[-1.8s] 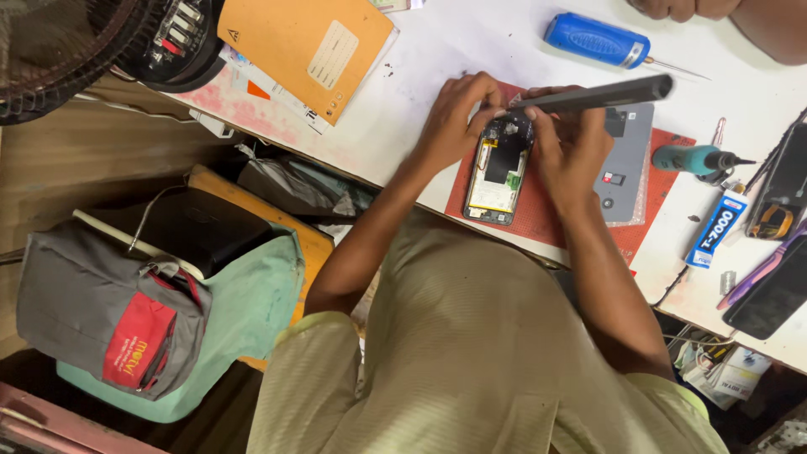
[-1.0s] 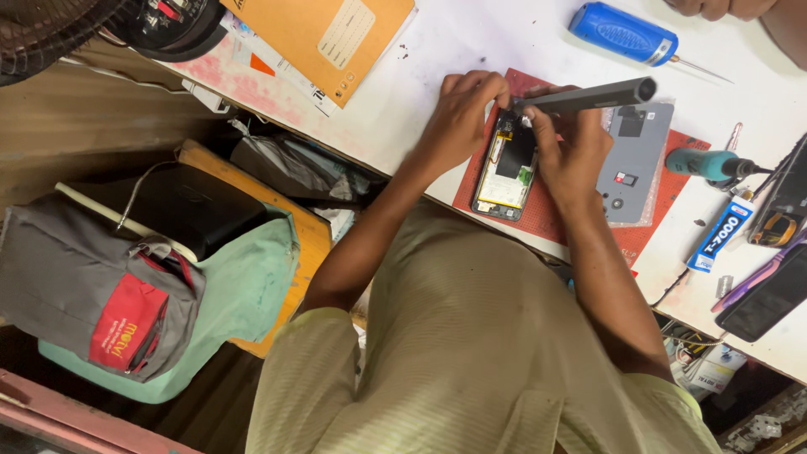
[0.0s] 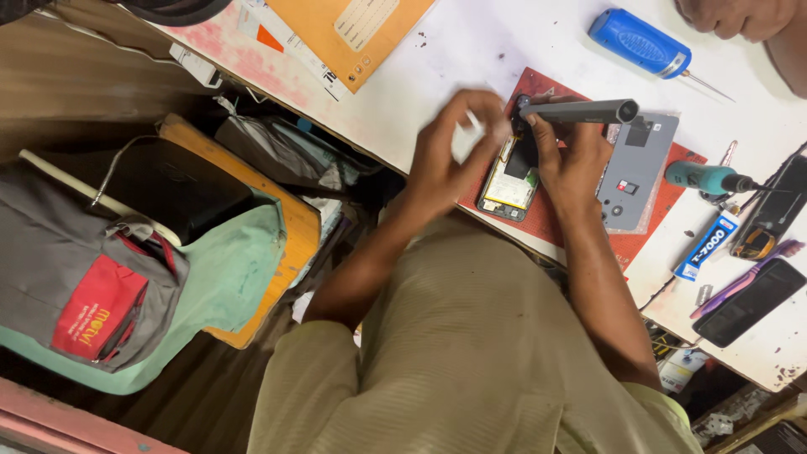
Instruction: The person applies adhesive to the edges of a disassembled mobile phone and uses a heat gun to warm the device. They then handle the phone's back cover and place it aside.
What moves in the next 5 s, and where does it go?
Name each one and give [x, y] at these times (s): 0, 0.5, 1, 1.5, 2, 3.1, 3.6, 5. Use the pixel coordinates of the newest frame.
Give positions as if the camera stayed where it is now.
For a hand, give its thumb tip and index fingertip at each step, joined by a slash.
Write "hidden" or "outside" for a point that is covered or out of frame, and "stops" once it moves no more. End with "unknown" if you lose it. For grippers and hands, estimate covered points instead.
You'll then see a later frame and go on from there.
dark grey pen-shaped electric screwdriver: [579, 112] [591, 103] [579, 107] [692, 202] [688, 269] [679, 284] [705, 279] [650, 104]
left hand: [499, 133]/[502, 119] outside/[605, 443] outside outside [579, 120]/[582, 118] [555, 140]/[567, 137] [562, 195]/[562, 193] [521, 108]/[542, 100]
right hand: [534, 113]/[552, 101] [538, 110]/[558, 98] [538, 120]/[553, 106] [663, 196]/[700, 192] [632, 247]/[654, 250] [628, 259]/[649, 261] [634, 238]/[663, 243] [575, 106]/[607, 95]

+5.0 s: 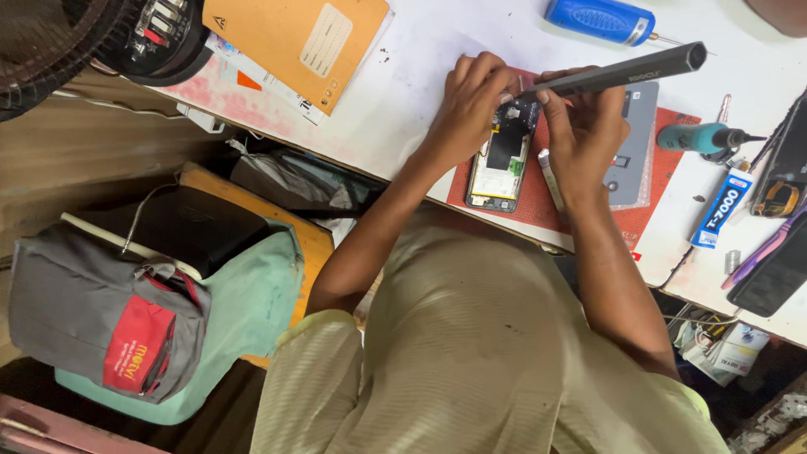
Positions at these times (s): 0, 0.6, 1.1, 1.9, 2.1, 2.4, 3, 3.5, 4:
dark grey pen-shaped electric screwdriver: [615, 74] [575, 87] [571, 87] [564, 91] [562, 93] [553, 98] [722, 226] [698, 245] [695, 245]
left hand: [496, 101]/[513, 90] [495, 113]/[500, 96] [482, 109]/[498, 94] [440, 93]/[460, 74] [440, 93]/[462, 74] [445, 87]/[464, 72] [545, 110]/[542, 108] [534, 120]/[539, 120] [541, 118]/[541, 119]
right hand: [542, 90]/[570, 73] [521, 100]/[541, 87] [519, 102]/[539, 90] [515, 103]/[532, 91] [515, 103]/[531, 92] [512, 107]/[527, 92] [654, 213]/[683, 208] [640, 230]/[664, 227] [635, 228]/[659, 225]

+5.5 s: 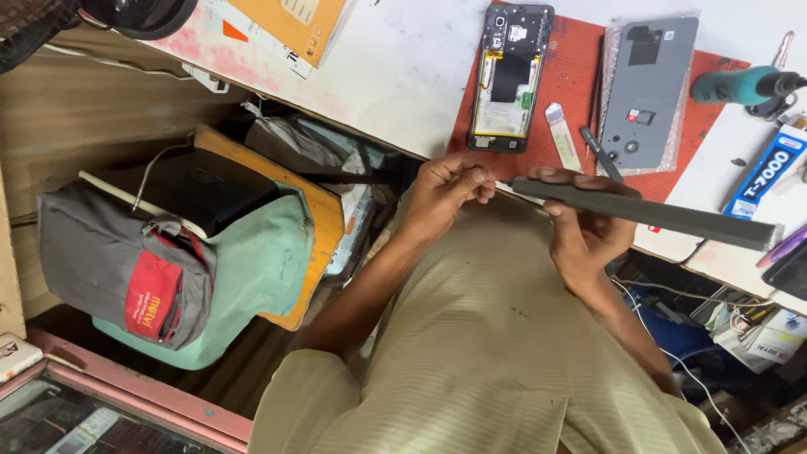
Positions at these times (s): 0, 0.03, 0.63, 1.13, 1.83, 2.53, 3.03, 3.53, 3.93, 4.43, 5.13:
dark grey pen-shaped electric screwdriver: [643, 212] [643, 212] [617, 211] [637, 157] [606, 165] [637, 168] [621, 161] [624, 165] [606, 173] [581, 176] [571, 170]
left hand: [481, 172]/[488, 179] [482, 172]/[489, 179] [491, 170]/[495, 173] [500, 149]/[521, 142] [499, 150]/[517, 150] [515, 156]/[514, 145] [518, 160]/[512, 149] [518, 161]/[512, 150] [517, 160]/[514, 147] [508, 158]/[507, 141] [571, 61]/[568, 64]
right hand: [554, 193]/[586, 183] [551, 194]/[583, 184] [537, 194]/[571, 178] [564, 152]/[591, 136] [552, 158]/[573, 143] [568, 158]/[592, 147] [559, 156]/[580, 141] [563, 158]/[585, 145] [553, 161]/[574, 148] [538, 165]/[558, 150] [531, 162]/[549, 148]

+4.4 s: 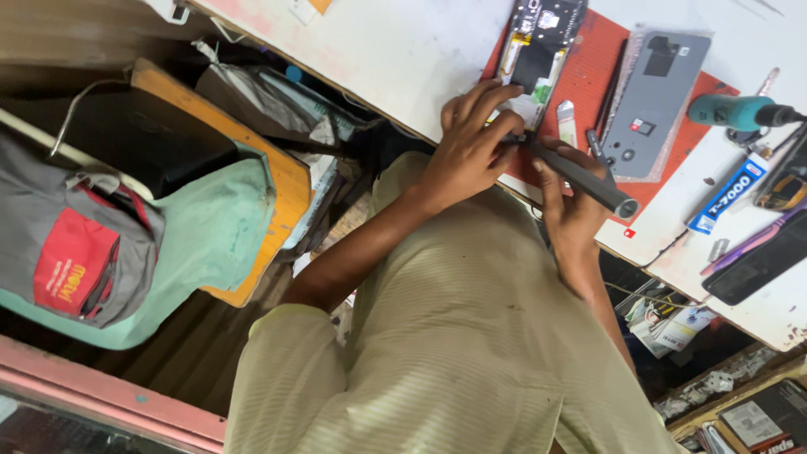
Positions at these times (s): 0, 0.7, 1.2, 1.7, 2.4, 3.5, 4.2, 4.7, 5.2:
dark grey pen-shaped electric screwdriver: [581, 178] [571, 170] [675, 193] [676, 207] [652, 190] [607, 163] [604, 157] [599, 160] [583, 161]
left hand: [508, 150]/[513, 133] [583, 60]/[579, 62] [578, 64]/[587, 57] [522, 142]/[505, 129] [519, 140]/[513, 144] [497, 142]/[524, 114] [489, 96]/[495, 80] stops
right hand: [540, 161]/[564, 149] [534, 158]/[554, 145] [608, 168]/[637, 164] [595, 179]/[630, 175] [575, 165]/[606, 155] [553, 147]/[576, 134] [551, 144]/[574, 130] [547, 144]/[567, 131] [541, 151]/[562, 134]

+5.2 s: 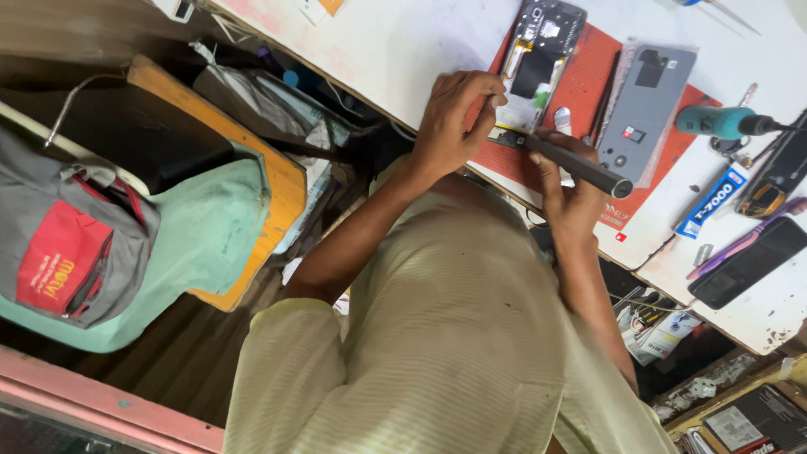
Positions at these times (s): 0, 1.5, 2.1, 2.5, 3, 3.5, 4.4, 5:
dark grey pen-shaped electric screwdriver: [577, 165] [657, 212] [634, 219] [633, 219] [617, 177] [568, 131] [558, 132] [542, 134]
left hand: [492, 104]/[500, 88] [491, 151]/[501, 144] [496, 156]/[505, 156] [492, 156]/[502, 152] [490, 142]/[494, 135] [481, 131]/[487, 121] [445, 114]/[481, 98] [447, 101]/[471, 90]
right hand: [538, 156]/[558, 140] [584, 190]/[614, 181] [559, 188]/[589, 183] [557, 186]/[589, 182] [542, 157]/[571, 144] [514, 130]/[530, 113] [509, 130]/[523, 114] [499, 132]/[510, 117]

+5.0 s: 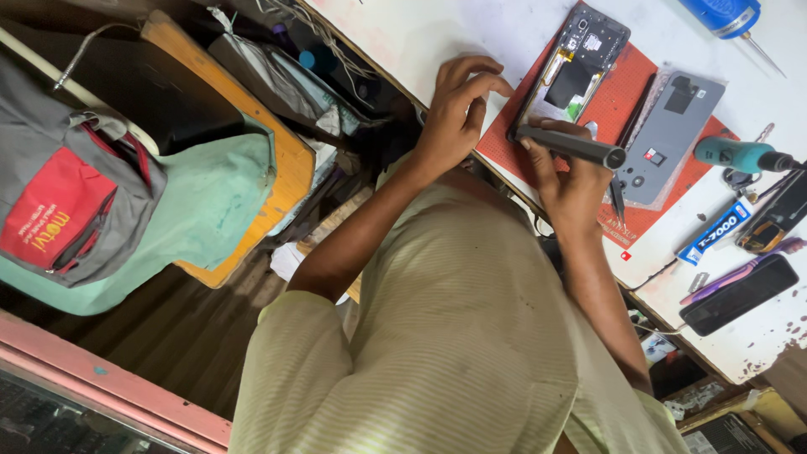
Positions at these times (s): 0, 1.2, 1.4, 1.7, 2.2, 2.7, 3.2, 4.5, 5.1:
dark grey pen-shaped electric screwdriver: [571, 145] [545, 141] [537, 160] [704, 215] [700, 250] [667, 229] [656, 223] [657, 218] [650, 193]
left hand: [478, 101]/[505, 92] [470, 104]/[500, 93] [494, 92]/[510, 79] [597, 98]/[598, 92] [590, 97]/[600, 87] [531, 169]/[533, 165] [527, 168]/[530, 164] [531, 156]/[529, 155] [527, 151]/[533, 147]
right hand: [529, 137]/[542, 124] [516, 144]/[523, 128] [526, 152]/[531, 134] [625, 191]/[664, 188] [634, 220]/[666, 227] [595, 204]/[630, 201] [583, 191]/[615, 189] [584, 184]/[617, 182] [575, 169]/[611, 164]

